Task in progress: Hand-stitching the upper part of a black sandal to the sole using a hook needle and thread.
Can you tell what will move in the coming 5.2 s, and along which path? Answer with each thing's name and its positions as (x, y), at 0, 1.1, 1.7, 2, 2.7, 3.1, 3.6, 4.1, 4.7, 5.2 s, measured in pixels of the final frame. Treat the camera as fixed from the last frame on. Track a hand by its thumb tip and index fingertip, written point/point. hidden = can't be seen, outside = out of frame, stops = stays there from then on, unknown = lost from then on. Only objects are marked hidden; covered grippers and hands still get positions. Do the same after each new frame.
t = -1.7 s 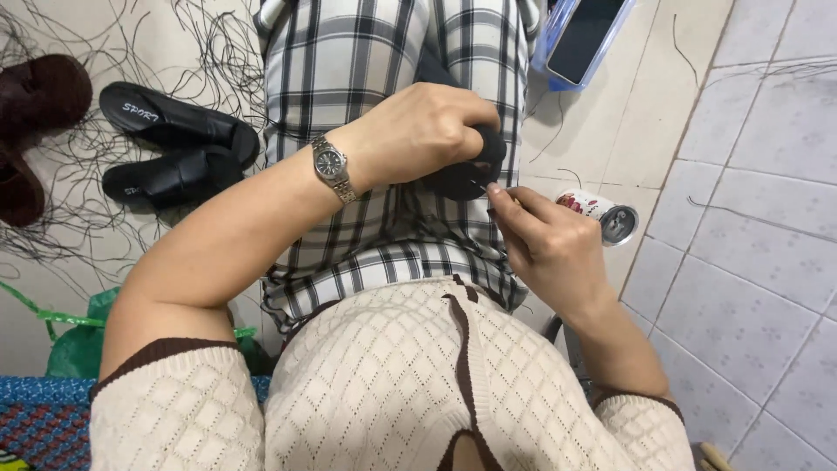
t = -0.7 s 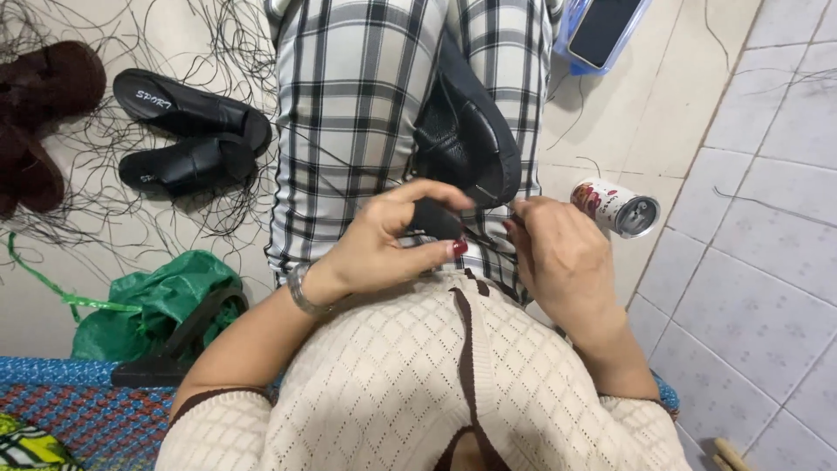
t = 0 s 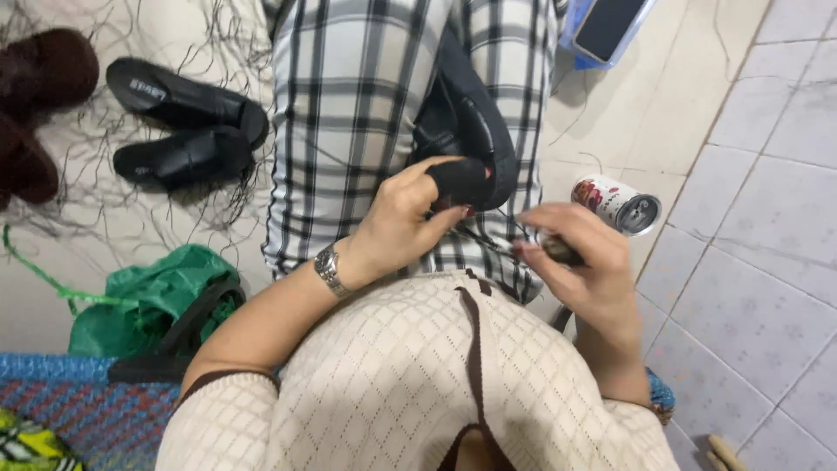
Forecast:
black sandal: (466, 131) (465, 133) (464, 132) (463, 130) (470, 131) (466, 131) (460, 105) (467, 77) (456, 100) (462, 92)
hook needle with wooden handle: (555, 246) (503, 240) (545, 259) (539, 256) (571, 236) (552, 225) (572, 165) (545, 159) (534, 245) (532, 211)
black stitching thread: (484, 233) (463, 226) (481, 237) (497, 230) (498, 239) (487, 223) (374, 230) (360, 194) (343, 148) (304, 132)
left hand: (464, 210)/(471, 178) (461, 209)/(463, 206) (462, 205)/(465, 199) (462, 195)/(463, 196) (455, 208)/(441, 213) (472, 196)/(435, 209) (365, 157)/(353, 124) (488, 205)/(464, 198) (285, 110)/(275, 110) (480, 167)/(433, 155)
right hand: (518, 254)/(526, 222) (472, 223)/(467, 223) (498, 278)/(496, 263) (500, 253)/(488, 245) (543, 220)/(560, 189) (499, 203)/(501, 205) (525, 171)/(527, 130) (498, 152)/(515, 107) (522, 251)/(500, 223) (532, 219)/(497, 185)

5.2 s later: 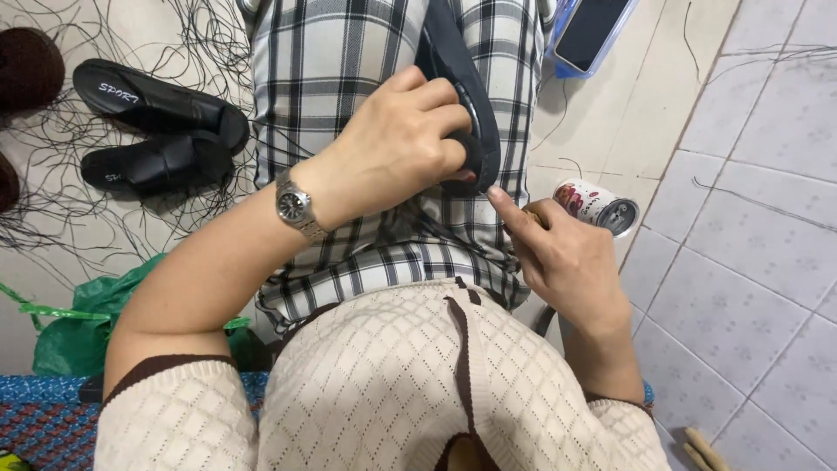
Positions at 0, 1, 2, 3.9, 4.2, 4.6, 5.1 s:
black sandal: (460, 98) (462, 86) (460, 103) (453, 115) stops
hook needle with wooden handle: (528, 216) (518, 201) (508, 207) (491, 230) (769, 234) (523, 225) (535, 243)
black stitching thread: (298, 137) (290, 150) (357, 167) (443, 223) (336, 141) (458, 238) (464, 244)
left hand: (478, 173)/(432, 161) (498, 157)/(448, 151) (454, 248)/(458, 234) (440, 202)/(445, 194) (260, 98)/(227, 99) (463, 194)/(432, 207) (462, 207)/(429, 214)
right hand: (527, 223)/(494, 191) (528, 213)/(499, 185) (514, 216)/(509, 198) (461, 227)/(456, 207) (756, 196)/(765, 197) (480, 209)/(480, 217) (480, 236)/(474, 237)

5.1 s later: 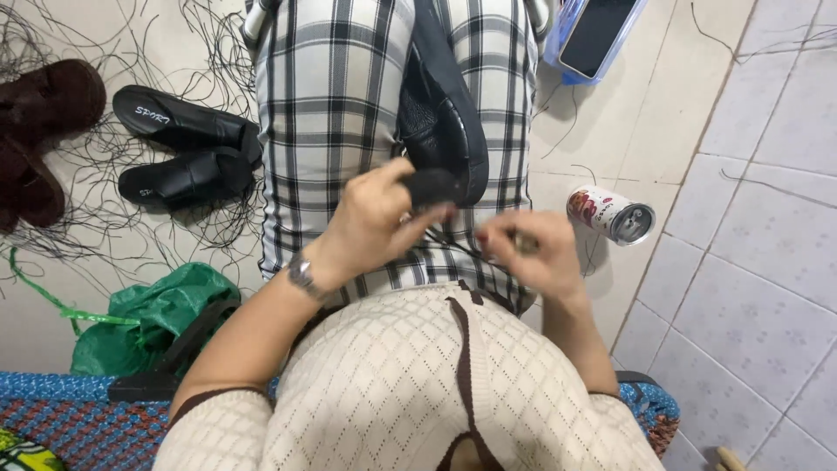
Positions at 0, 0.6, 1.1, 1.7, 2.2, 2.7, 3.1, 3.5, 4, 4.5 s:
black sandal: (442, 115) (446, 115) (453, 99) (448, 93) (440, 120) stops
hook needle with wooden handle: (523, 241) (522, 215) (516, 204) (510, 202) (495, 228) (490, 217) (487, 213) (530, 237) (529, 224) (486, 234)
black stitching thread: (455, 243) (292, 148) (304, 148) (297, 147) (333, 168) (350, 171) (356, 175) (480, 222) (482, 222) (448, 221)
left hand: (451, 207)/(421, 215) (451, 177)/(394, 165) (485, 152)/(439, 163) (484, 155)/(437, 158) (424, 232)/(398, 236) (420, 271)/(428, 255) (436, 219)/(437, 200) (459, 205)/(462, 181) (442, 214)/(440, 202) (433, 202)/(435, 197)
right hand: (469, 234)/(464, 236) (522, 215)/(487, 191) (531, 219)/(495, 181) (515, 208)/(488, 184) (491, 232)/(484, 207) (488, 223)/(490, 217) (488, 219)/(478, 202) (488, 237)/(491, 232) (498, 235)/(493, 235) (492, 215)/(485, 214)

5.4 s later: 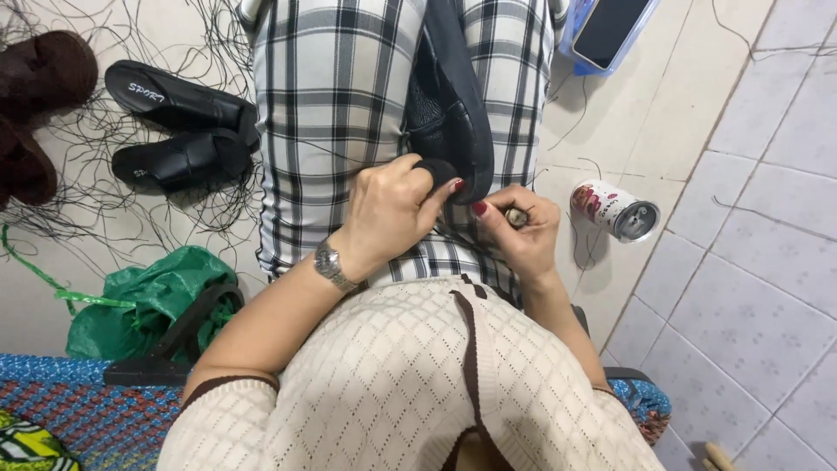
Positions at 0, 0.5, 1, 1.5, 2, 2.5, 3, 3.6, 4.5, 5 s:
black sandal: (449, 107) (451, 107) (458, 101) (455, 97) (448, 121) (448, 121) (455, 121) (455, 120) (423, 135) (415, 166)
hook needle with wooden handle: (517, 217) (533, 215) (536, 222) (514, 213) (499, 235) (497, 229) (533, 243) (565, 246) (539, 235) (446, 258)
black stitching thread: (460, 229) (328, 146) (309, 149) (303, 150) (455, 247) (458, 246) (459, 235) (497, 234) (339, 200) (348, 199)
left hand: (452, 188)/(428, 201) (235, 97)/(184, 105) (480, 135)/(440, 166) (493, 144)/(437, 163) (457, 244)/(412, 218) (435, 250)/(447, 245) (442, 240)/(446, 217) (466, 222)/(455, 190) (440, 255)/(401, 255) (416, 264)/(380, 269)
right hand: (474, 208)/(473, 217) (528, 226)/(497, 200) (538, 241)/(496, 193) (516, 222)/(493, 196) (493, 244)/(483, 214) (498, 235)/(492, 224) (532, 252)/(513, 224) (529, 258)/(530, 260) (509, 233)/(507, 212) (443, 263)/(414, 245)

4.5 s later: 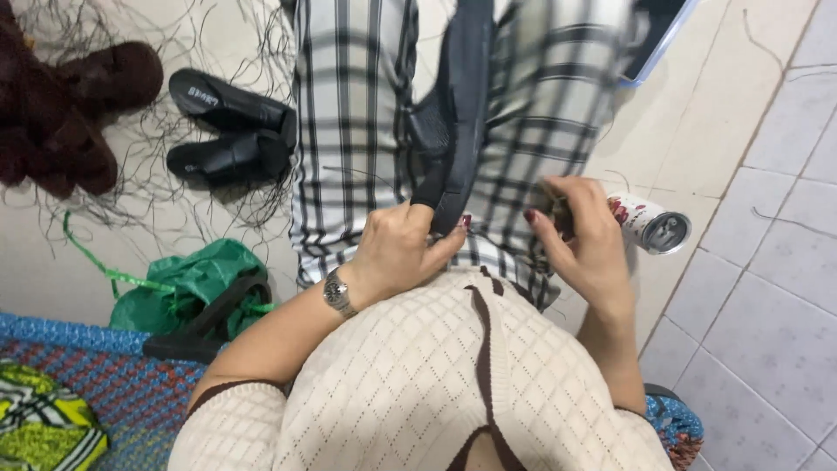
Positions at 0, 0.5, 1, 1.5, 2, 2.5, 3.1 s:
black sandal: (454, 115) (445, 145) (439, 148) (435, 149) stops
hook needle with wooden handle: (562, 216) (470, 236) (470, 235) (445, 227) (443, 227) (459, 228) (451, 225)
black stitching thread: (373, 177) (381, 177) (381, 180) (383, 181) (385, 179) (382, 218) (397, 210)
left hand: (465, 233)/(427, 233) (441, 241)/(407, 246) (440, 241)/(411, 245) (438, 243)/(414, 243) (435, 240)/(412, 242) (359, 243)/(354, 239) (389, 235)/(389, 223)
right hand: (533, 214)/(531, 193) (467, 241)/(440, 220) (474, 248)/(437, 224) (450, 235)/(418, 218) (440, 230)/(417, 207) (452, 233)/(437, 197) (450, 228)/(438, 210)

